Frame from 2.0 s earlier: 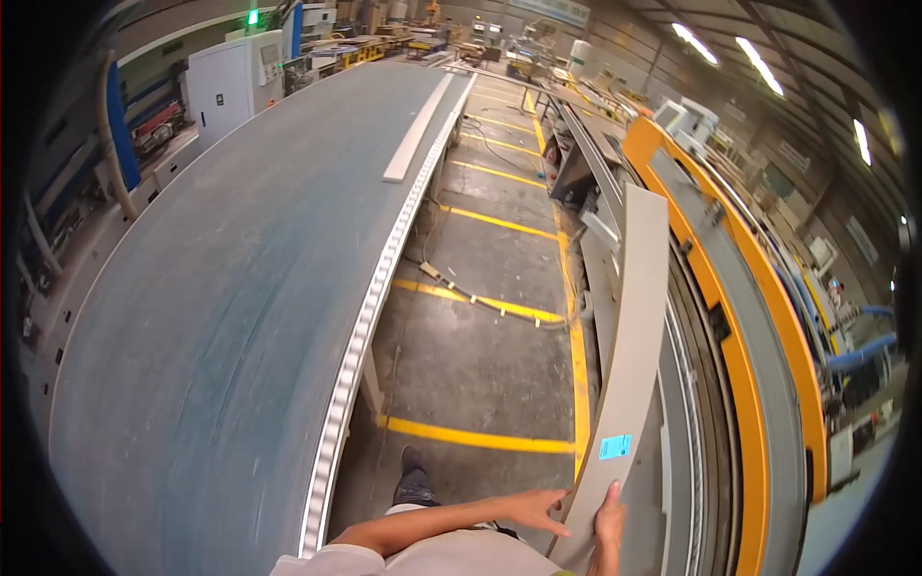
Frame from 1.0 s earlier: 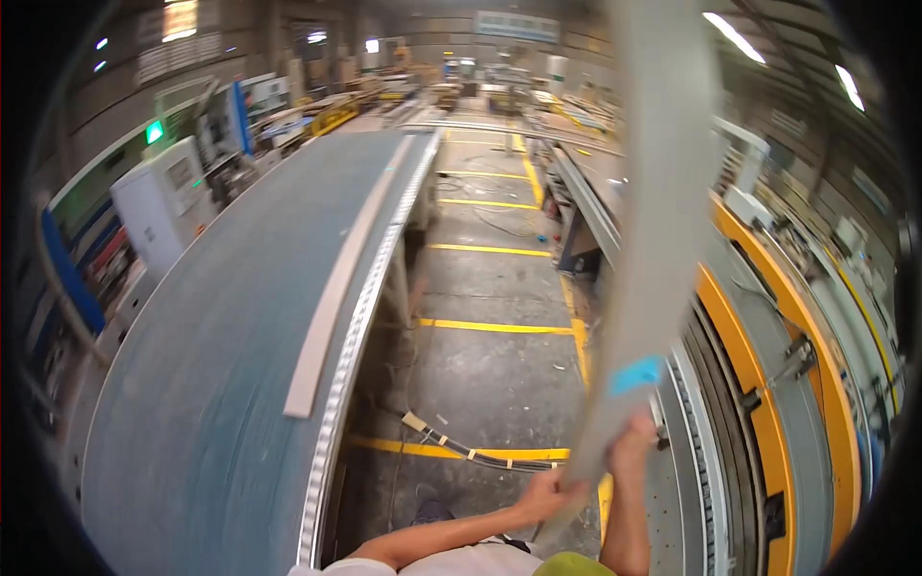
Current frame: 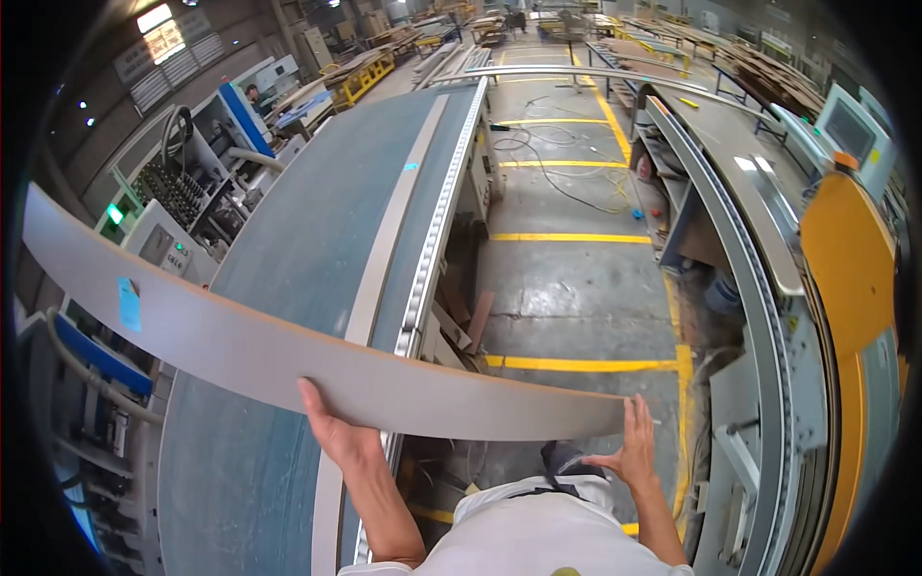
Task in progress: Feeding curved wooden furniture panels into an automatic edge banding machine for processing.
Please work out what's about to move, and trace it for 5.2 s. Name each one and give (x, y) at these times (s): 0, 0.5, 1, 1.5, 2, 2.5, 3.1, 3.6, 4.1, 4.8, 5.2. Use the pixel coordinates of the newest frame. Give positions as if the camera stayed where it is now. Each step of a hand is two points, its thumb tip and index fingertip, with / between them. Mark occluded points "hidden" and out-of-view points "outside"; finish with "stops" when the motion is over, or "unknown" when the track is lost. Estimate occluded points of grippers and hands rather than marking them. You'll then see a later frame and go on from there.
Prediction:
wide grey wooden panel with blue label: (367, 389) (459, 246) (443, 199) (438, 152) (439, 135) (415, 116) (427, 111) (439, 98) (438, 98) (438, 98) hidden
long grey wooden panel with blue label: (612, 75) (612, 75) (612, 75) (612, 75) (612, 75) (612, 75) (612, 75) (612, 75) (612, 75) (551, 103) (587, 109)
left hand: (298, 384)/(315, 356) (316, 310)/(330, 302) (374, 268)/(384, 263) (428, 213)/(430, 211) (414, 232)/(413, 234) (419, 179)/(436, 184) (438, 145)/(417, 138) (434, 122)/(417, 124) (515, 81)/(506, 71) (529, 88)/(526, 79) (520, 80)/(517, 71)
right hand: (586, 459)/(629, 400) (594, 292)/(593, 238) (565, 176)/(531, 149) (534, 119)/(502, 109) (474, 118)/(445, 114) (446, 140)/(421, 140) (548, 121)/(551, 112) (604, 153)/(613, 150) (593, 132)/(600, 131) (590, 134)/(599, 138) (575, 130)/(585, 135)

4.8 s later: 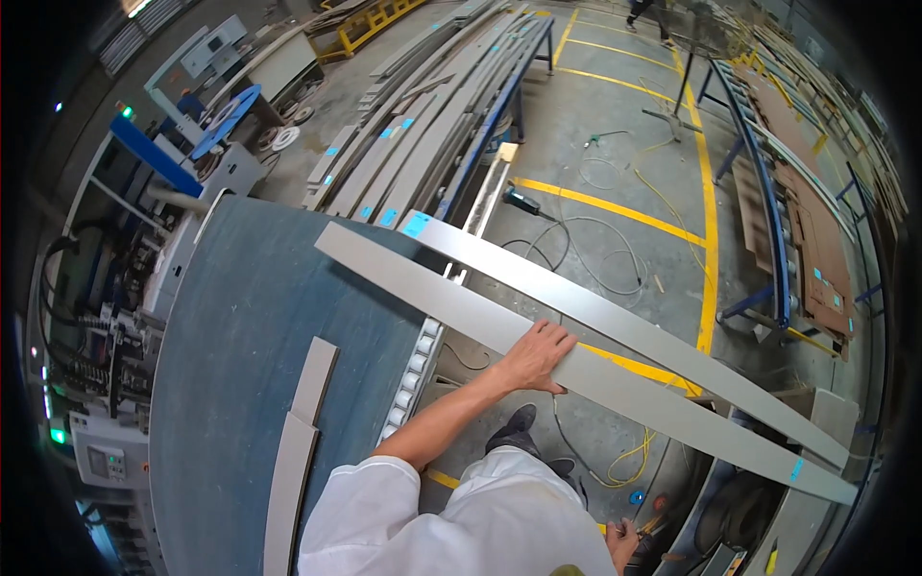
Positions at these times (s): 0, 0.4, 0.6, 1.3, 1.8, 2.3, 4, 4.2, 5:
long grey wooden panel with blue label: (605, 383) (670, 404) (675, 409) (643, 422) (642, 418) (692, 470) outside outside outside
left hand: (563, 392)/(572, 341) (556, 335)/(563, 290) (586, 391)/(624, 341) (507, 415)/(535, 365) (479, 362)/(512, 316) (535, 219)/(502, 163) unknown
right hand: (608, 526)/(622, 522) (592, 509)/(607, 508) (579, 514)/(592, 515) (730, 497)/(723, 478) (777, 490)/(776, 471) unknown

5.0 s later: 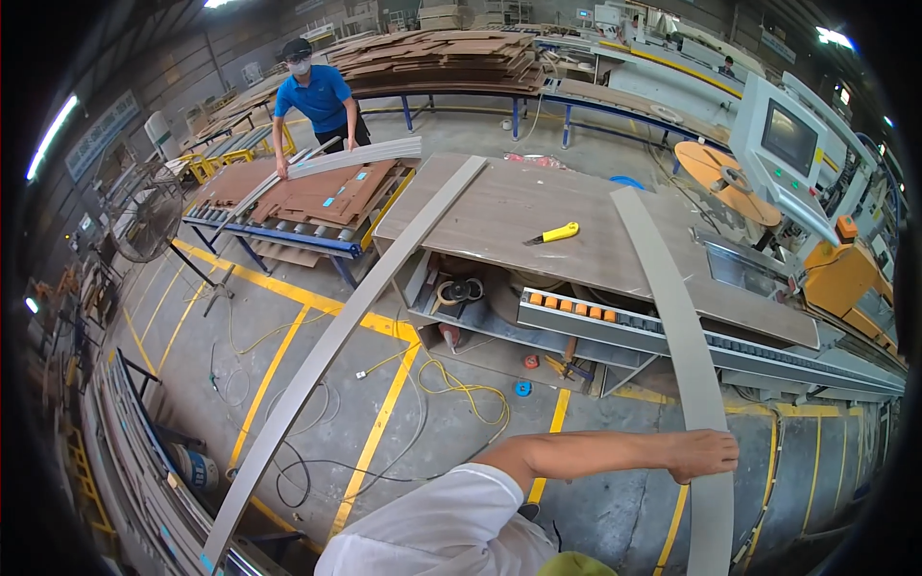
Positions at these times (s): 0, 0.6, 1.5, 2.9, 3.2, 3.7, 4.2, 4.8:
long grey wooden panel with blue label: (709, 454) (701, 457) (696, 465) (588, 186) stops
left hand: (689, 474)/(721, 464) (686, 472)/(709, 468) (677, 478)/(707, 461) (246, 262)/(210, 238) (259, 246)/(229, 217) (259, 223)/(233, 201) (260, 215)/(240, 195) (251, 216)/(232, 201)
right hand: outside outside outside (594, 473)/(601, 478) (607, 444)/(615, 448) (574, 426)/(584, 430) (566, 431)/(577, 437) (561, 431)/(576, 438)

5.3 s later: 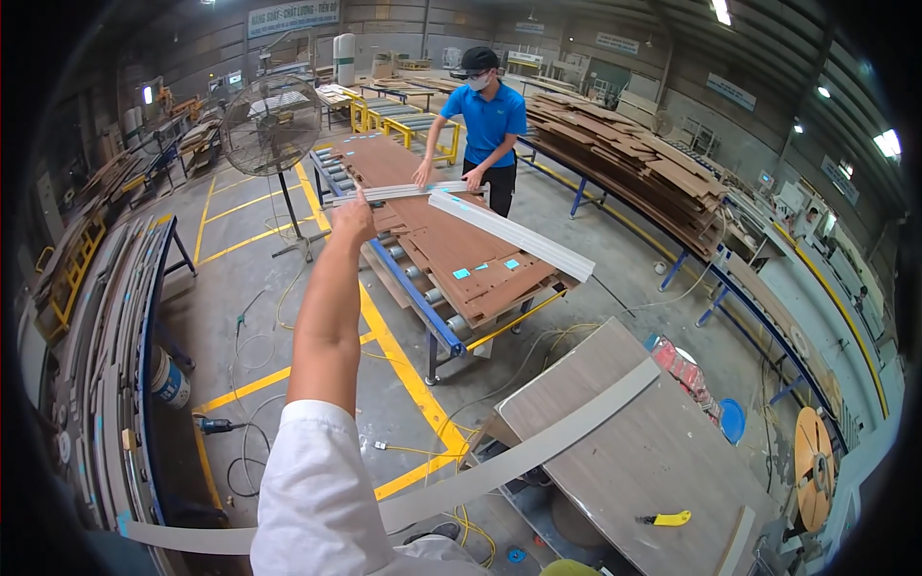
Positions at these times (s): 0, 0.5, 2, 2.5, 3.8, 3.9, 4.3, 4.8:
left hand: (371, 233)/(353, 188) (372, 281)/(358, 246) (382, 227)/(356, 184) (375, 239)/(353, 203) (507, 450)/(500, 423) (512, 456)/(506, 430) (532, 484)/(529, 456) (534, 489)/(531, 461)

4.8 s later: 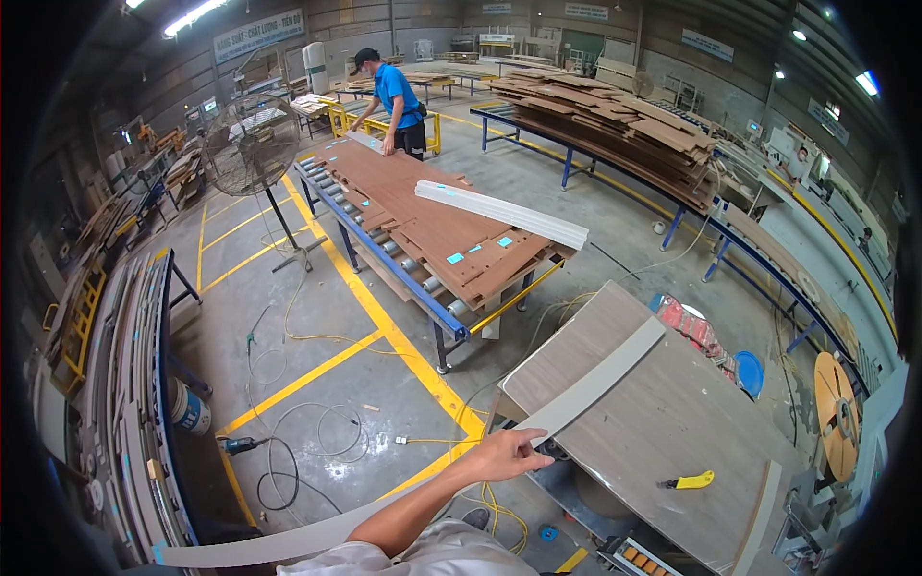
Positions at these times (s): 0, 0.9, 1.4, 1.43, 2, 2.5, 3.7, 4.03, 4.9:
left hand: (547, 463)/(542, 434) (508, 485)/(487, 428) (486, 487)/(467, 462) (486, 487)/(467, 462) (468, 405)/(430, 352) (447, 324)/(448, 291) (456, 332)/(447, 319) (445, 313)/(439, 280) (463, 322)/(459, 306)
right hand: outside outside (563, 568)/(569, 567) (563, 568)/(568, 568) (559, 570)/(562, 571) (574, 571)/(581, 572) (558, 575)/(563, 571) stops

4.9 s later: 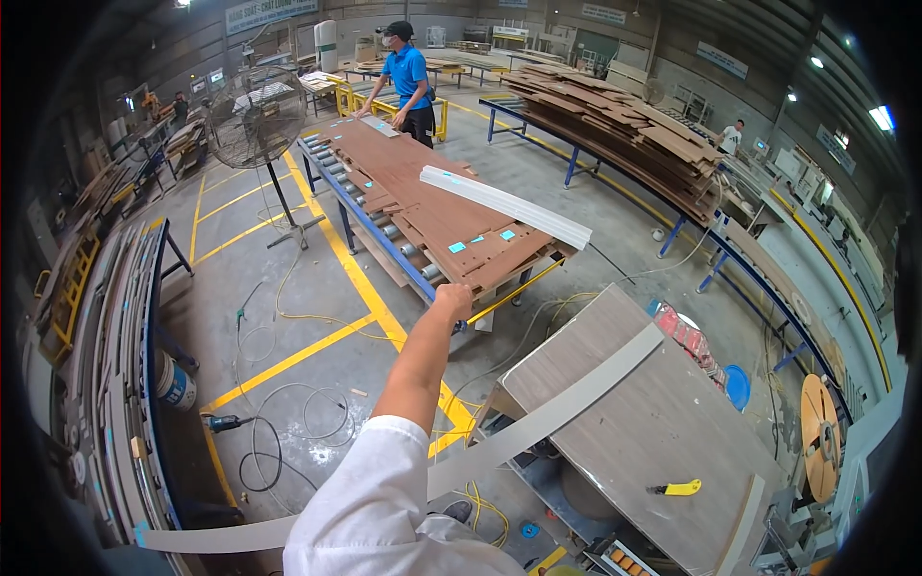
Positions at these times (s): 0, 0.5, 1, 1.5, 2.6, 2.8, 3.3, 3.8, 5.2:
left hand: (465, 313)/(461, 297) (462, 309)/(458, 297) (461, 313)/(459, 296) (397, 188)/(386, 168) (464, 319)/(453, 281) (472, 330)/(459, 302) (418, 237)/(402, 209) (500, 365)/(491, 338) (518, 460)/(523, 423)
right hand: (542, 572)/(545, 574) (540, 572)/(547, 574) (540, 572)/(546, 575) outside outside outside outside outside (535, 575)/outside

